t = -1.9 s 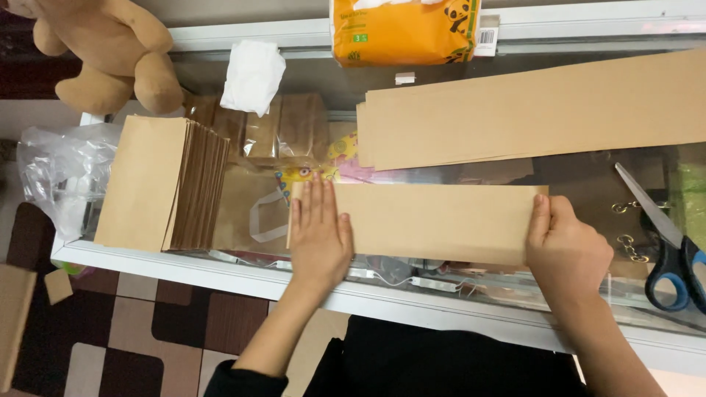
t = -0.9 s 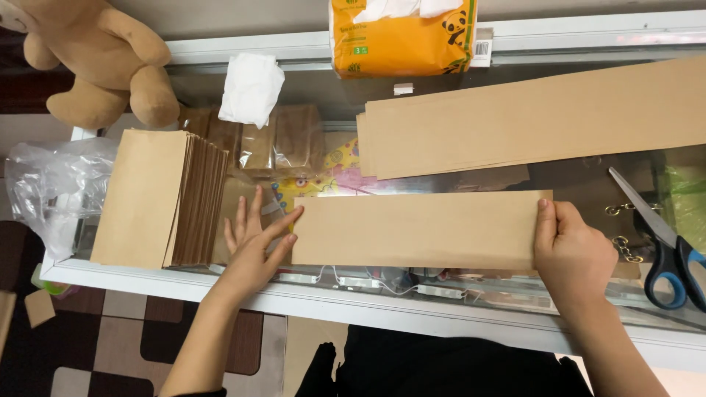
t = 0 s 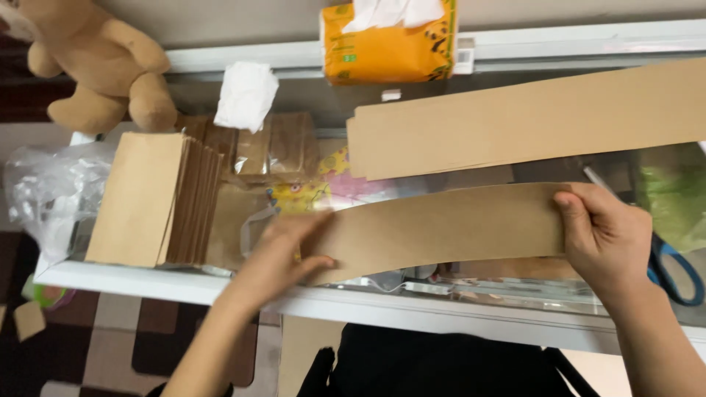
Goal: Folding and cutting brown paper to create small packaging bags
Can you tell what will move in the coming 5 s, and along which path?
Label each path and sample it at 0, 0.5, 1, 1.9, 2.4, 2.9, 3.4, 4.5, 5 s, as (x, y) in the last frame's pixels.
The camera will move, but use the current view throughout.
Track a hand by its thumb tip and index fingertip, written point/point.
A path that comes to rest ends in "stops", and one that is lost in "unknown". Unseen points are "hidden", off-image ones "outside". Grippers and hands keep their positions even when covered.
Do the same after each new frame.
brown paper strip: (436, 229) (491, 230) (479, 224) (479, 244) (538, 246) (339, 168) (423, 181) (433, 141) (422, 153)
black and blue scissors: (664, 259) (664, 259) (664, 259) (664, 259) (664, 259) (636, 225) (636, 239) (513, 288) (509, 263)
left hand: (334, 263)/(332, 211) (373, 241)/(367, 223) (382, 253)/(369, 203) (474, 268)/(478, 228) (411, 288)/(383, 281) (279, 191)/(304, 174) (436, 238)/(434, 206) (428, 161)/(442, 138) (455, 175)/(447, 148)
right hand: (565, 194)/(561, 198) (632, 179)/(620, 186) (603, 185)/(597, 190) (550, 243)/(557, 243) outside/(702, 167) (617, 247)/(620, 232) (630, 274)/(662, 245) (546, 362)/(499, 281) (527, 329)/(491, 254)

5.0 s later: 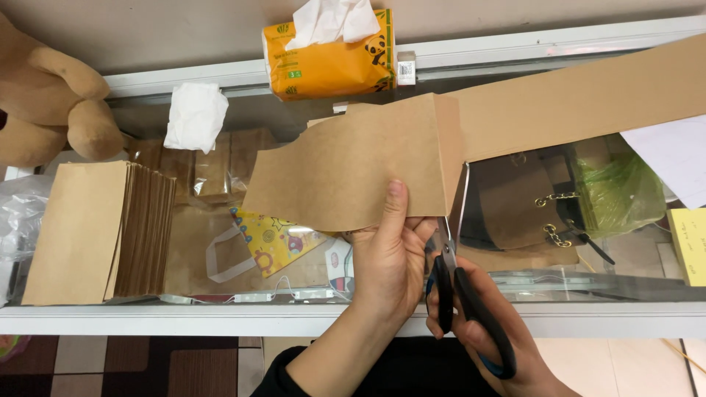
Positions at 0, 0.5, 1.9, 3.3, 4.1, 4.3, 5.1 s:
brown paper strip: (364, 165) (359, 168) (353, 165) (357, 176) (347, 180) (330, 181) (448, 239)
black and blue scissors: (452, 265) (452, 263) (449, 261) (456, 237) (457, 247) (560, 194) (610, 199)
left hand: (395, 185)/(389, 159) (392, 186)/(392, 162) (384, 184)/(387, 160) (398, 197)/(400, 175) (389, 199)/(387, 174) (374, 202)/(366, 176) (437, 314)/(442, 304)
right hand: (468, 327)/(438, 257) (468, 320)/(441, 263) (457, 320)/(450, 267) (470, 296)/(439, 254) (482, 315)/(457, 254) (534, 254)/(555, 239) (489, 193)/(459, 214)

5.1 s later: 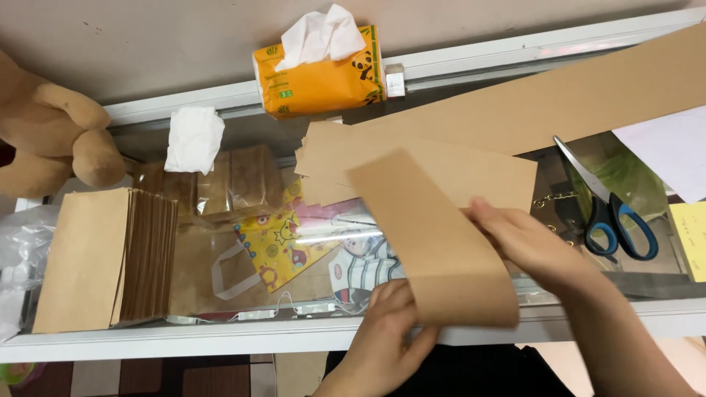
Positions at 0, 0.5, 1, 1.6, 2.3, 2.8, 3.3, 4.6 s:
brown paper strip: (441, 248) (411, 252) (397, 268) (425, 293) (425, 294) (413, 303) (420, 275) (428, 279)
left hand: (433, 325)/(438, 314) (337, 260)/(353, 236) (340, 234)/(350, 222) (388, 268)/(376, 238) (371, 272)/(370, 250) (381, 287)/(365, 265) (408, 271)/(399, 254) (385, 272)/(378, 254)
right hand: (478, 201)/(452, 223) (477, 267)/(475, 289) (435, 287)/(426, 300) (454, 313)/(468, 332) (446, 308)/(458, 265) (433, 308)/(441, 267) (467, 267)/(466, 263) (473, 272)/(479, 275)

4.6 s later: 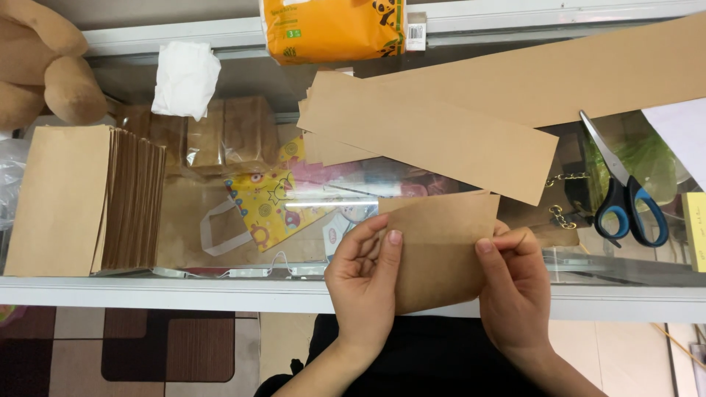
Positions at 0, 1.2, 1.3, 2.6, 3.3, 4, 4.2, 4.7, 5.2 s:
brown paper strip: (439, 249) (436, 251) (438, 251) (450, 230) (438, 224) (442, 237) (428, 253) (446, 235) (442, 229)
left hand: (395, 238)/(388, 219) (393, 236)/(383, 211) (397, 236)/(383, 204) (363, 211)/(372, 222) (348, 195)/(343, 221) (399, 222)/(406, 212) (422, 236)/(421, 231) (412, 233)/(407, 238) (394, 221)/(392, 225)
right hand: (487, 246)/(493, 248) (503, 246)/(518, 219) (520, 245)/(541, 210) (542, 177)/(529, 182) (537, 193)/(520, 201) (468, 213)/(475, 188) (443, 223)/(441, 226) (482, 213)/(476, 222) (476, 216)/(485, 225)

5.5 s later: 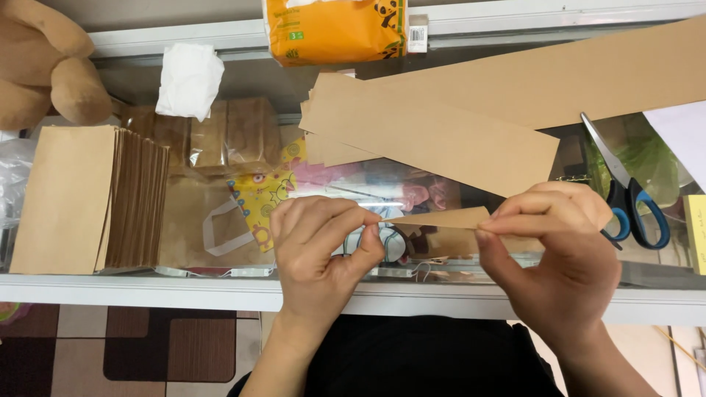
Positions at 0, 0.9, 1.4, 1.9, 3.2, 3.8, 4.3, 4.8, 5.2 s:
brown paper strip: (441, 224) (448, 209) (446, 223) (432, 228) (426, 171) (417, 180) (405, 181) (404, 183) (390, 173)
black and blue scissors: (623, 183) (623, 183) (623, 183) (623, 183) (623, 183) (623, 183) (620, 176) (606, 220) (461, 288)
left hand: (371, 218)/(374, 222) (405, 218)/(386, 181) (466, 278)/(402, 170) (451, 264)/(399, 172) (365, 216)/(312, 174) (407, 211)/(420, 212) (402, 217)/(406, 224) (390, 204)/(405, 199) (389, 197)/(407, 189)
right hand: (480, 220)/(488, 235) (515, 199)/(503, 217) (503, 197)/(498, 211) (465, 240)/(465, 196) (457, 219)/(461, 189) (456, 224)/(454, 202) (612, 225)/(614, 205) (605, 225)/(624, 203) (468, 357)/(457, 293)

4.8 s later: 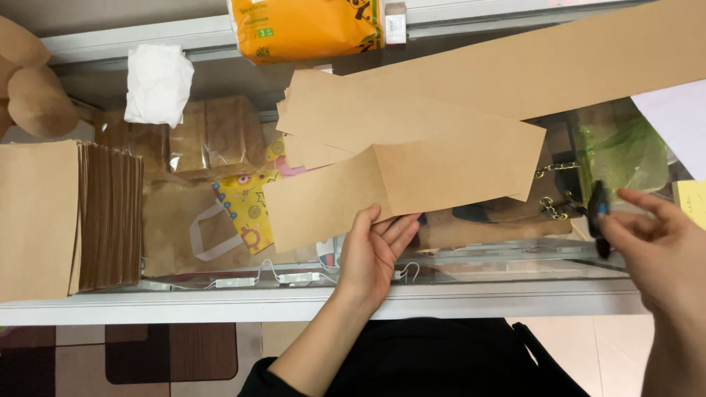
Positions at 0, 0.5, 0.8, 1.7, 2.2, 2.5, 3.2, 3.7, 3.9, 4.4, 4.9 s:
brown paper strip: (392, 184) (375, 176) (370, 179) (368, 193) (367, 191) (367, 191) (364, 188) (347, 192) (346, 198) (346, 202) (351, 199)
black and blue scissors: (600, 215) (452, 299) (445, 289) (428, 270) (426, 265) (425, 265) (424, 266) (436, 270) (439, 269) (442, 256) (435, 254)
left hand: (378, 208)/(394, 201) (376, 202)/(394, 192) (382, 205)/(409, 201) (392, 215)/(413, 208) (386, 213)/(403, 203) (385, 213)/(401, 201) (386, 212)/(401, 197) (385, 219)/(393, 211) (394, 224)/(403, 222) (399, 230)/(410, 227) (395, 233)/(392, 254)
right hand: (599, 217)/(617, 192) (463, 362)/(450, 295) (471, 338)/(438, 284) (456, 312)/(427, 266) (450, 314)/(430, 263) (450, 315)/(429, 263) (441, 316)/(424, 265) (467, 313)/(428, 275) (471, 308)/(431, 281) (468, 291)/(432, 263) (462, 295)/(426, 260)

